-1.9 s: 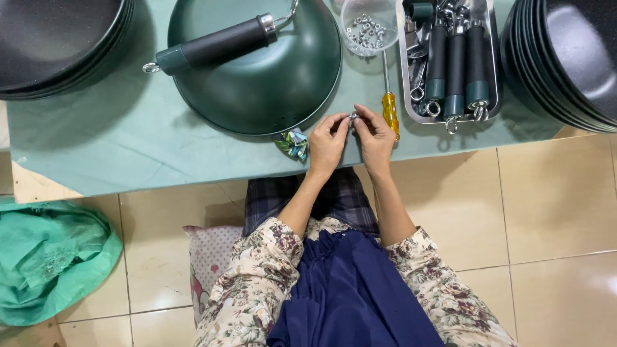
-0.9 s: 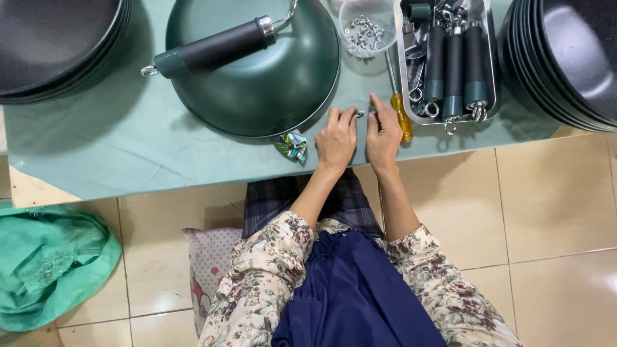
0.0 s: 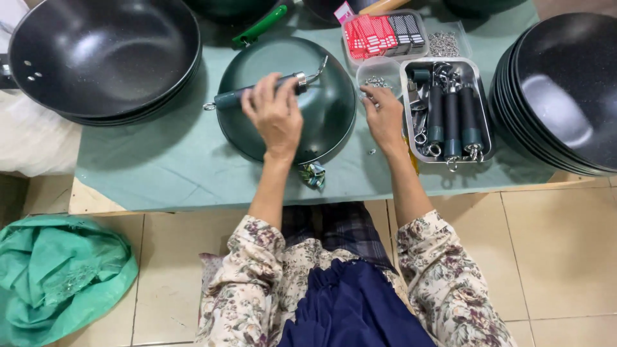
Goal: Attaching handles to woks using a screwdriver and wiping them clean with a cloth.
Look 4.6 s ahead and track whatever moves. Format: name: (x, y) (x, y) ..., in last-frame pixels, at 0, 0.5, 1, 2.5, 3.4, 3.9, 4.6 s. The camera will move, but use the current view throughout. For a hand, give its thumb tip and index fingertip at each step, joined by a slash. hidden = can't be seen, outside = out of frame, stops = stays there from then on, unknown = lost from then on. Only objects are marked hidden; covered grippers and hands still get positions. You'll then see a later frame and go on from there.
dark green wok: (286, 100) (286, 100) (286, 100) (280, 102) (284, 112) stops
black and green wok handle: (262, 92) (271, 105) (332, 138) (323, 218) (325, 229) stops
left hand: (291, 89)/(295, 80) (264, 134)/(248, 115) (290, 169)/(292, 161) (300, 156)/(300, 151) (301, 167)/(305, 162) (300, 166)/(303, 160) (299, 171)/(302, 166)
right hand: (365, 97)/(359, 86) (288, 123)/(289, 107) (327, 148)/(329, 128) (326, 211)/(312, 215) (327, 228)/(315, 228) stops

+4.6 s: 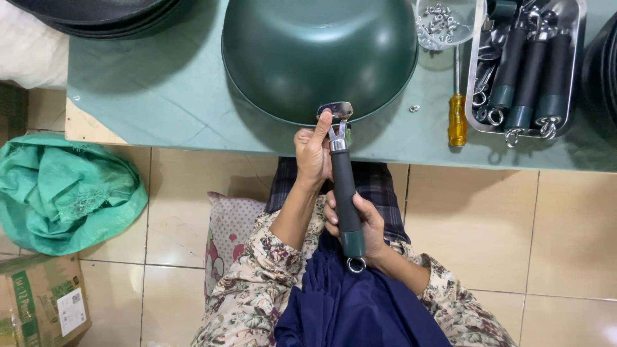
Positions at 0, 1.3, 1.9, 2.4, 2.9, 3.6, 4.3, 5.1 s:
dark green wok: (319, 43) (326, 30) (329, 30) (329, 32) (329, 26) (320, 24) (319, 26) (316, 30)
small silver screw: (415, 109) hidden hidden (410, 124) (363, 112) hidden hidden hidden
left hand: (328, 122)/(331, 117) (323, 107)/(333, 120) (324, 107)/(334, 118) (325, 105)/(334, 118) (326, 103)/(337, 116) (326, 98)/(329, 94) (323, 103)/(322, 101) (320, 115)/(320, 114)
right hand: (356, 197)/(339, 195) (409, 97)/(408, 83) (415, 108)/(423, 110) (409, 125)/(412, 126) (362, 114)/(368, 109) (331, 95)/(337, 71) (327, 102)/(328, 75) (334, 131)/(331, 111)

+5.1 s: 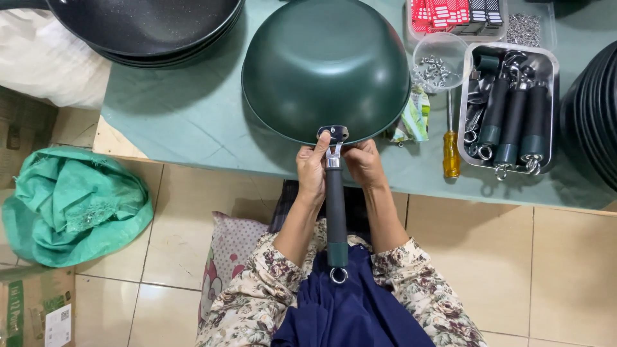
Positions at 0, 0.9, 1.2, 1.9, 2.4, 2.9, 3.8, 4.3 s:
small silver nut: (399, 145) (399, 145) (378, 141) (332, 134) stops
right hand: (338, 155)/(335, 137) (400, 160)/(391, 150) (398, 140)/(402, 136) (335, 136)/(337, 130) (334, 135)/(330, 131) stops

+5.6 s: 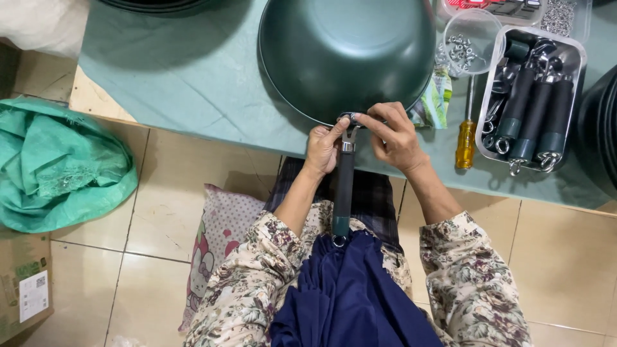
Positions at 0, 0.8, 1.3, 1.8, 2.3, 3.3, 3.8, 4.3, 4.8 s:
right hand: (381, 122)/(356, 119) (373, 119)/(357, 118) (362, 117)/(354, 116) stops

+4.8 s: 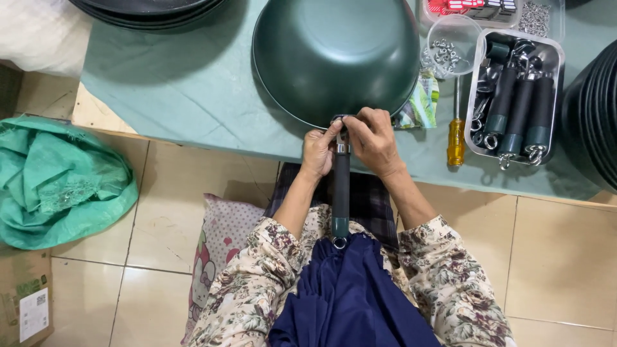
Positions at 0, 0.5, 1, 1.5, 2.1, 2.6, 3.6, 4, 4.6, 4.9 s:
small silver screw: hidden hidden hidden hidden hidden hidden hidden hidden (378, 136) (344, 159)
left hand: (342, 122)/(344, 122) (343, 122)/(345, 121) (339, 122)/(342, 122) (333, 132)/(326, 132) (381, 91)/(392, 77) (445, 42)/(442, 43) (438, 37)/(435, 35) (452, 28)/(451, 30) (373, 138)/(373, 134) (342, 159)/(343, 157)
right hand: (351, 121)/(346, 120) (347, 121)/(347, 121) (346, 121)/(347, 120) (348, 125)/(348, 123) (404, 97)/(401, 90) (466, 57)/(458, 53) (461, 46)/(460, 49) (461, 45)/(466, 43) (391, 137)/(391, 128) (351, 160)/(351, 157)

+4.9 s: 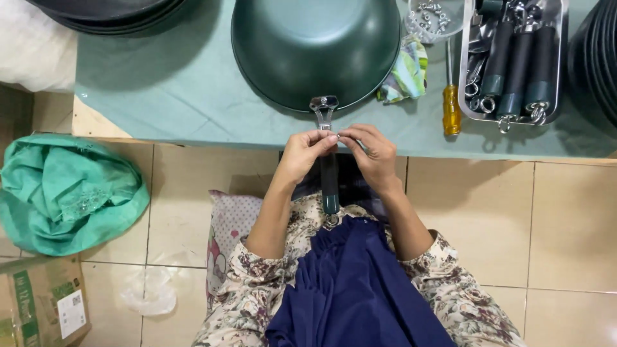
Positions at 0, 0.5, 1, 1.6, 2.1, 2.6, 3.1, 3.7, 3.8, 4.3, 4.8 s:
dark green wok: (315, 37) (315, 37) (315, 37) (317, 23) (320, 26) (322, 28) (320, 30) (320, 43) stops
small silver nut: (324, 100) (324, 100) (324, 100) (330, 68) (329, 68) (328, 72) (327, 79) (327, 102) stops
small silver screw: (337, 136) (358, 127) (352, 127) (352, 109) hidden hidden hidden hidden hidden hidden hidden
left hand: (336, 137)/(338, 135) (302, 128)/(301, 120) (321, 122)/(314, 114) (328, 85)/(305, 73) (326, 79)/(303, 70) (326, 83)/(305, 74) (329, 88)/(311, 77) (324, 111)/(315, 102) (323, 114)/(317, 106) stops
right hand: (343, 136)/(342, 132) (361, 127)/(359, 125) (355, 128)/(353, 125) (357, 109)/(355, 109) (343, 78)/(343, 72) (334, 84)/(338, 64) (341, 104)/(346, 97) (348, 118)/(350, 113) (356, 117)/(359, 113) (347, 112)/(345, 101) (333, 109)/(334, 99)

